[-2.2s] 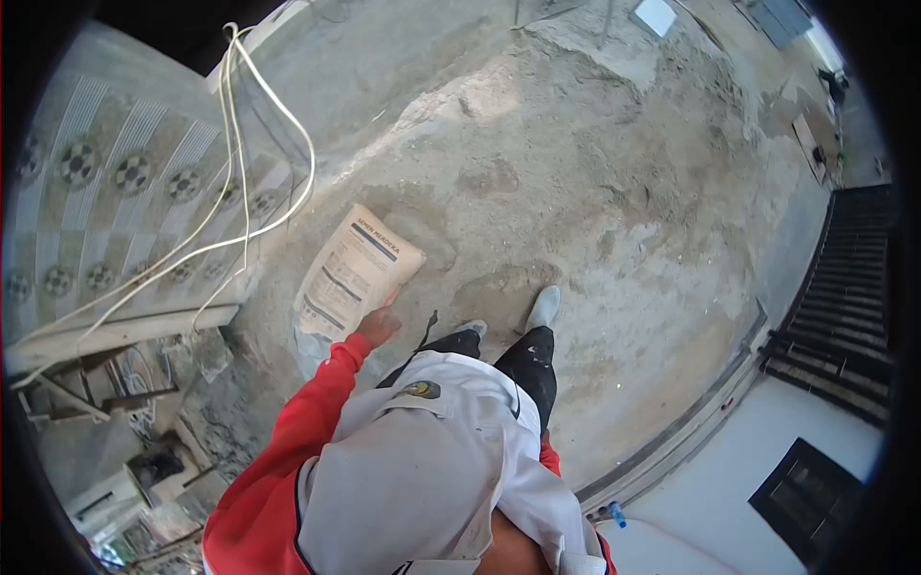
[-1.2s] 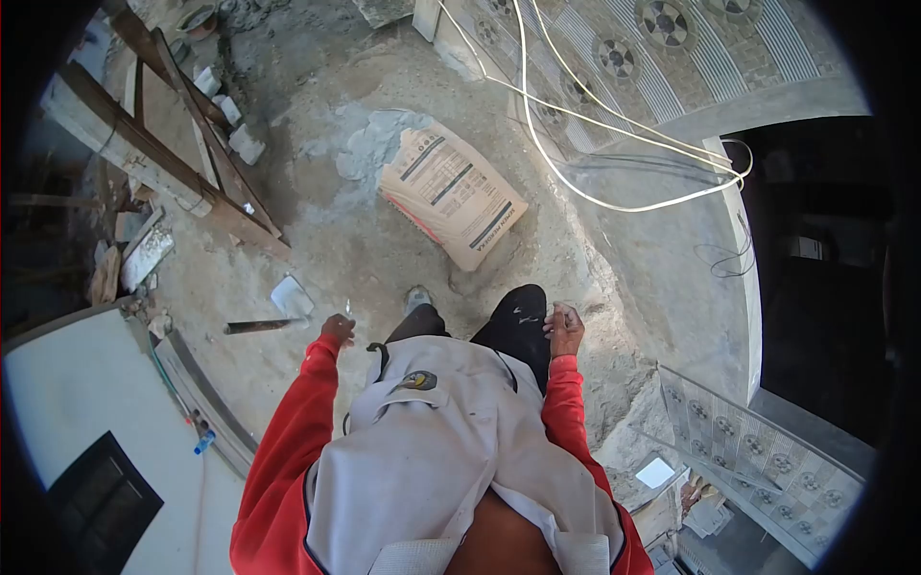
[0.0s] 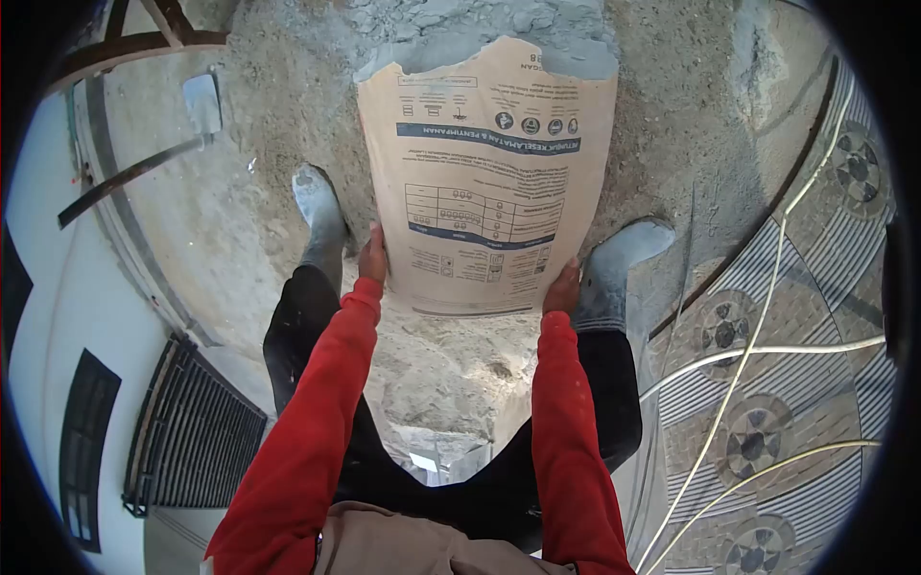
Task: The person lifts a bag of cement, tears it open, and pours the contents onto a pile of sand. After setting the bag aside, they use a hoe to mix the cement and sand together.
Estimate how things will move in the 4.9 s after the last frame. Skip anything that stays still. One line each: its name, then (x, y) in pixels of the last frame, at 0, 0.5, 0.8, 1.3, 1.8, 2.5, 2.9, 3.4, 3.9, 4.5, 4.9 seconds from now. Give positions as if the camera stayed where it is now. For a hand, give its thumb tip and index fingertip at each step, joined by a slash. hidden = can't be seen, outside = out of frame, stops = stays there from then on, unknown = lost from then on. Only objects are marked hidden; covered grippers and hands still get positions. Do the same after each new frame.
brown paper cement bag: (482, 180) (475, 185) (509, 210) (584, 98) (524, 94) (497, 88) (511, 81) (525, 126) (507, 140) (471, 148) (468, 159)
left hand: (370, 223)/(384, 227) (378, 231)/(401, 227) (363, 283)/(359, 275) unknown
right hand: (574, 256)/(564, 255) (578, 255)/(562, 250) (612, 280)/(575, 278) (607, 225)/(579, 200) (549, 256)/(525, 257) (503, 136)/(610, 92) (522, 114)/(611, 73) (559, 196)/(600, 200) (595, 219)/(583, 223) (542, 224)/(521, 215) (524, 219)/(501, 217)

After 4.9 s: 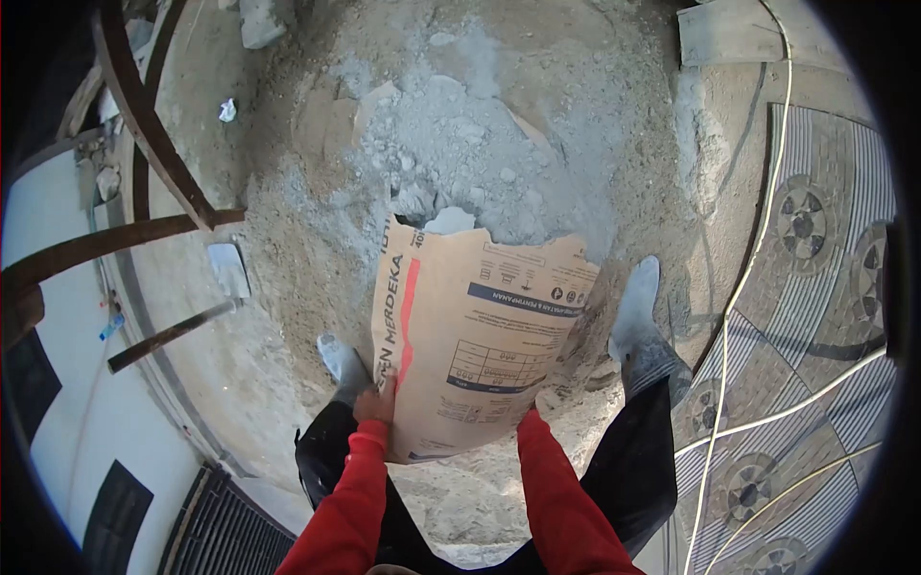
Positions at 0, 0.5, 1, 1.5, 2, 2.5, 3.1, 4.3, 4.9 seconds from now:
brown paper cement bag: (472, 338) (524, 428) (533, 498) (536, 492) outside (533, 418) (518, 508) outside hidden
left hand: (394, 373)/(375, 388) (401, 453)/(359, 443) outside/(383, 564) outside/(386, 565) outside (386, 477)/(373, 464) (374, 483)/(367, 464) outside unknown
right hand: (525, 371)/(507, 370) (605, 446)/(580, 436) (618, 463)/(588, 458) (616, 471)/(584, 470) (629, 540)/(603, 523) (635, 409)/(637, 401) (658, 496)/(685, 455) outside unknown

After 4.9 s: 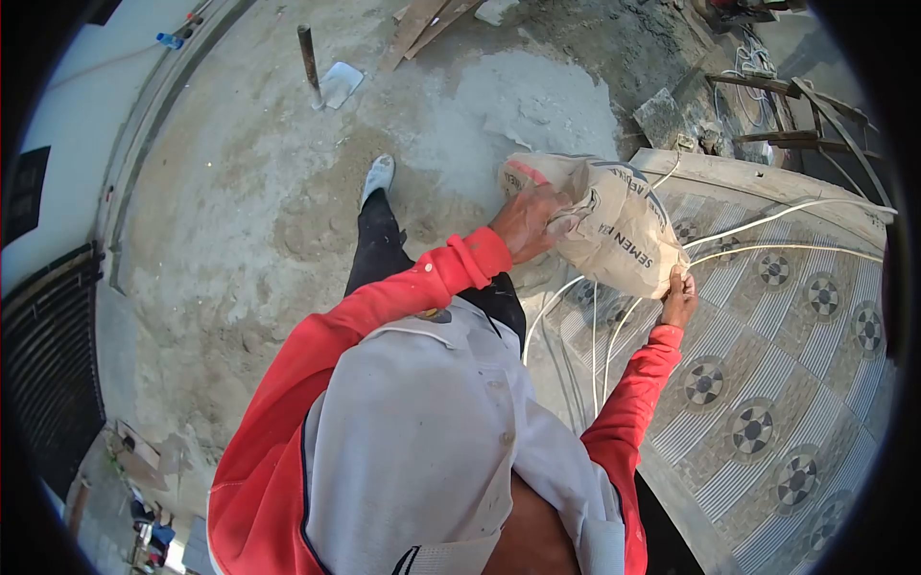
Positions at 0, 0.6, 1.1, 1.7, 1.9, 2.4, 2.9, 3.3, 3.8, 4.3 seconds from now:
brown paper cement bag: (602, 218) (631, 215) (548, 325) (487, 336) (487, 339) (461, 394) (458, 394) (509, 362) (501, 380) (531, 364)
left hand: (568, 219)/(565, 206) (655, 119)/(652, 119) (611, 345)/(613, 343) (475, 382)/(487, 381) (470, 386)/(483, 384) (494, 377)/(500, 371) (497, 381)/(504, 373) (500, 384)/(518, 387) (517, 401)/(523, 400) (592, 328)/(598, 329)
right hand: (678, 264)/(672, 267) (695, 325)/(681, 325) (530, 384)/(524, 387) (464, 396)/(462, 399) (464, 396)/(460, 400) (479, 381)/(483, 390) (477, 386)/(484, 396) (487, 434)/(496, 446) (484, 431)/(517, 437) (524, 429)/(517, 427)

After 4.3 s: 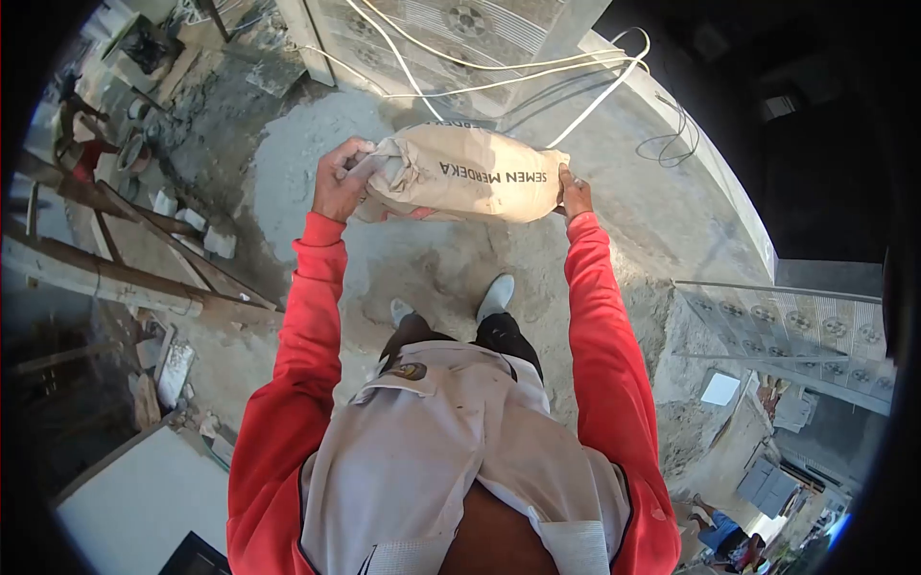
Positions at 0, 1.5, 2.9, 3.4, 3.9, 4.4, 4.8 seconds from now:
brown paper cement bag: (463, 175) (373, 123) (442, 155) (442, 269) (243, 403) (182, 404) (209, 405)
left hand: (374, 145)/(375, 138) (378, 335)/(373, 332) (369, 384)/(368, 390) (383, 441)/(384, 445) (356, 477)/(358, 480) (342, 479)/(345, 479) (339, 482)/(341, 481)
right hand: (569, 156)/(573, 163) outside (588, 101)/(584, 97) (499, 192)/(497, 190) (148, 415)/(152, 388) (125, 387)/(122, 373) (163, 358)/(166, 344)

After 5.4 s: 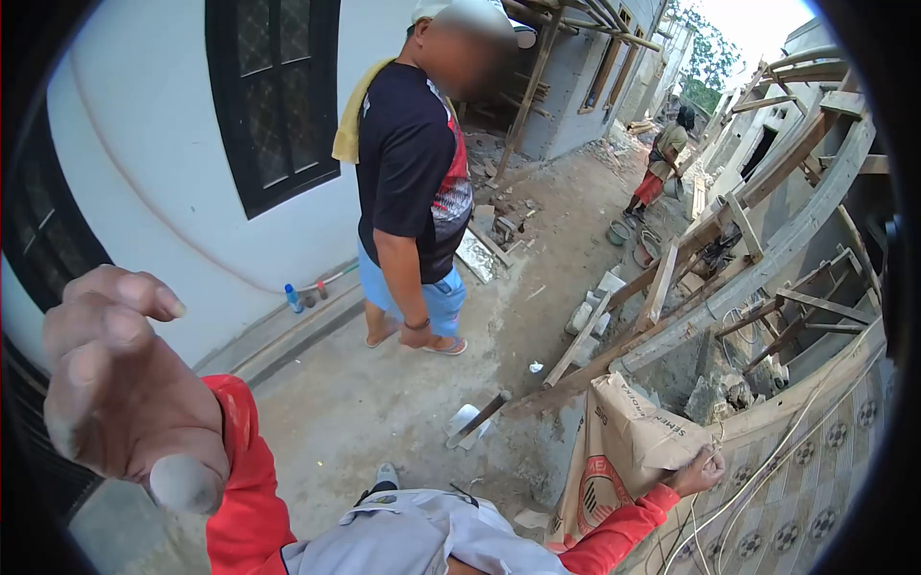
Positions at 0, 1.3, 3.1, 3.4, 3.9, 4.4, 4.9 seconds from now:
brown paper cement bag: (626, 453) (560, 201) hidden (447, 156) (447, 156) (447, 156) hidden
left hand: (203, 476)/(144, 338) (331, 93)/(339, 52) unknown
right hand: (711, 442)/(714, 450) (630, 176)/(638, 180) unknown

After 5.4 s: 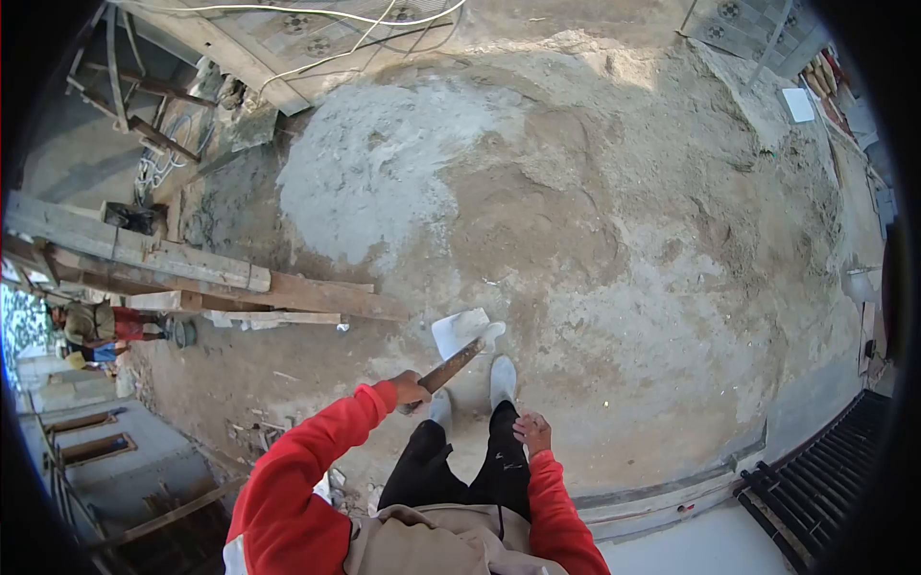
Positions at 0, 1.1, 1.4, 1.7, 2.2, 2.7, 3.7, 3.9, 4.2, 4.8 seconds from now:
hoe with wooden handle: (449, 368) (665, 105) (651, 71) (550, 90) (431, 105) (632, 25) (378, 76) (447, 79) (654, 71) (628, 86)
left hand: (427, 399)/(423, 398) (639, 150)/(628, 149) (639, 94)/(631, 95) (542, 89)/(537, 93) (355, 161)/(349, 154) (593, 63)/(589, 61) (317, 123)/(315, 116) (375, 146)/(366, 136) (619, 107)/(609, 109) (635, 87)/(629, 89)
right hand: (525, 410)/(523, 410) (665, 86)/(666, 89) (639, 71)/(644, 75) (538, 102)/(541, 107) (428, 90)/(427, 95) (608, 27)/(617, 29) (390, 69)/(393, 72) (441, 64)/(444, 68) (649, 55)/(652, 58) (621, 88)/(632, 96)

